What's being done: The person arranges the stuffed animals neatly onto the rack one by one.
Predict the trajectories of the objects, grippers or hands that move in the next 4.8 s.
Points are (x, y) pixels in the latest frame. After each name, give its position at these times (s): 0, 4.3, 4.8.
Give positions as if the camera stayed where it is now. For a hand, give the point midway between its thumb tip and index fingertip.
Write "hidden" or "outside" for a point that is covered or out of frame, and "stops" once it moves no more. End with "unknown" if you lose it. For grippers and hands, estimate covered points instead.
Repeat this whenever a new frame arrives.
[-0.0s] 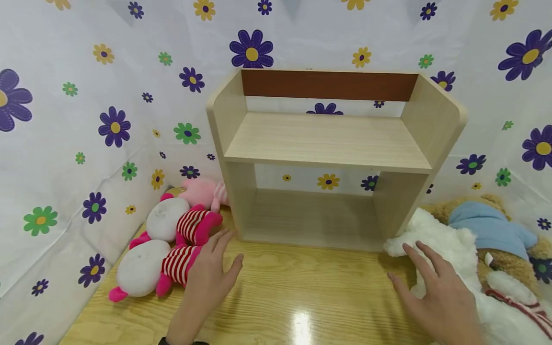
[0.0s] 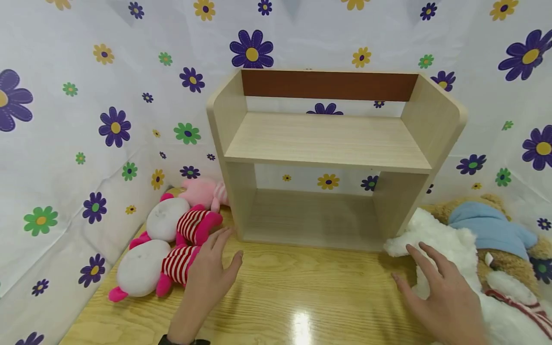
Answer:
left hand: (232, 236) (230, 188) (230, 191)

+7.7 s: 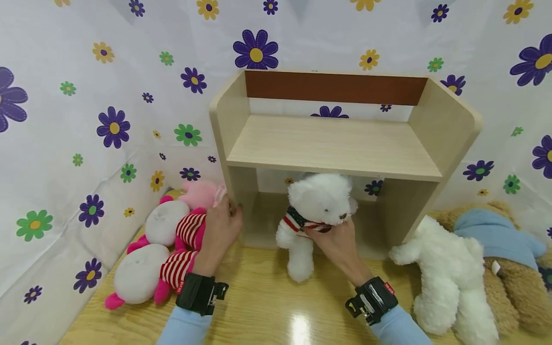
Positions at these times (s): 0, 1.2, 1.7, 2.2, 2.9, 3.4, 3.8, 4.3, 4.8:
white teddy bear in striped sweater: (314, 221) (299, 202) (287, 199) (276, 196) stops
right hand: (299, 211) (296, 189) (287, 184) (272, 191) (267, 218) (264, 227) (259, 225) (256, 218) (256, 218)

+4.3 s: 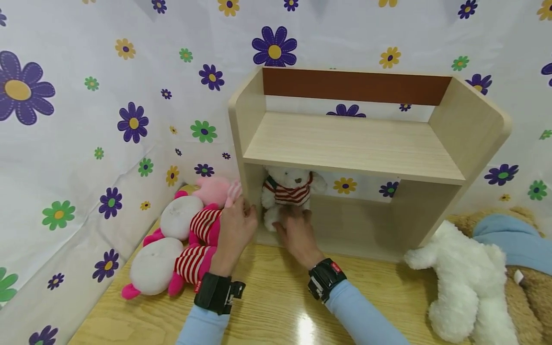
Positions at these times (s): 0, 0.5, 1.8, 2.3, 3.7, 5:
left hand: (245, 208) (246, 194) stops
right hand: (269, 216) (269, 216) (275, 224) (280, 232) (321, 251) (376, 255)

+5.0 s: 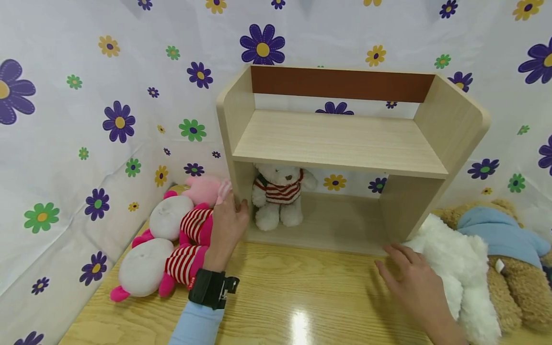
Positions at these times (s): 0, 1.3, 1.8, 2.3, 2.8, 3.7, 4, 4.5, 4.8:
plain white teddy bear: (454, 263) (449, 257) (456, 261) (446, 261) (443, 264) (477, 279) (477, 279) (473, 274) (455, 260)
right hand: (365, 250) (426, 251) (450, 248) (455, 248) (442, 253) (467, 271) (457, 275) (451, 277) (438, 255)

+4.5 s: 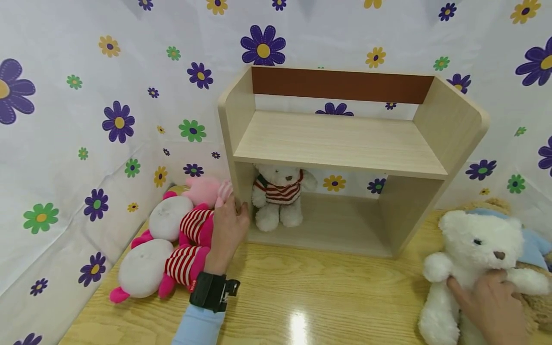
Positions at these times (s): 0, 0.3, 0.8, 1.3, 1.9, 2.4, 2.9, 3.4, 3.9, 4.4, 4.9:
plain white teddy bear: (472, 274) (454, 260) (446, 255) (445, 252) (452, 257) (469, 265) (455, 271) (408, 273) (381, 259) (364, 238) (352, 220)
right hand: (449, 277) (437, 255) (430, 244) (424, 244) (436, 244) (453, 248) (439, 259) (400, 260) (375, 247) (357, 225) (342, 206)

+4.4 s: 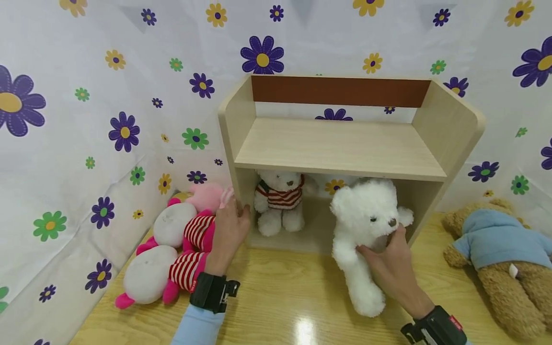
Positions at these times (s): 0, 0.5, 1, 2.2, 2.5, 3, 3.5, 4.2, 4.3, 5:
plain white teddy bear: (366, 241) (354, 223) (343, 208) (333, 205) (333, 205) (331, 205) (319, 205) stops
right hand: (358, 229) (343, 209) (330, 193) (322, 201) (322, 202) (319, 201) (306, 201) (305, 202) stops

